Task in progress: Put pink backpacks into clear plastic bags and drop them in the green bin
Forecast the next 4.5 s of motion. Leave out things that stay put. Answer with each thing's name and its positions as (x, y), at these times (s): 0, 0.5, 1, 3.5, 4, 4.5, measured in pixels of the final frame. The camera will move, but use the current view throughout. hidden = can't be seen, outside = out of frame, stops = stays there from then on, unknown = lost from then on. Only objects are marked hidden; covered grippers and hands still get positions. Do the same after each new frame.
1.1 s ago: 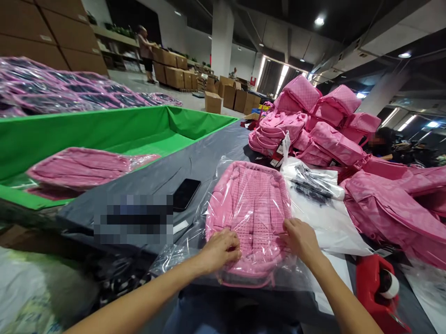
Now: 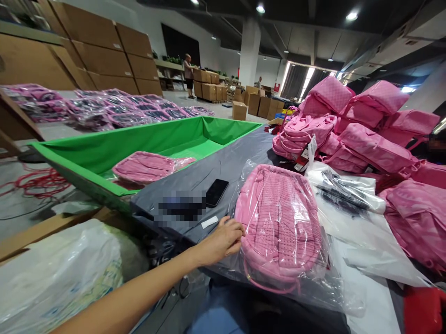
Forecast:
pink backpack in clear plastic bag: (279, 223) (281, 225) (284, 225) (188, 146) stops
pink backpack: (309, 127) (309, 127) (309, 127) (304, 129) (296, 157) (276, 220)

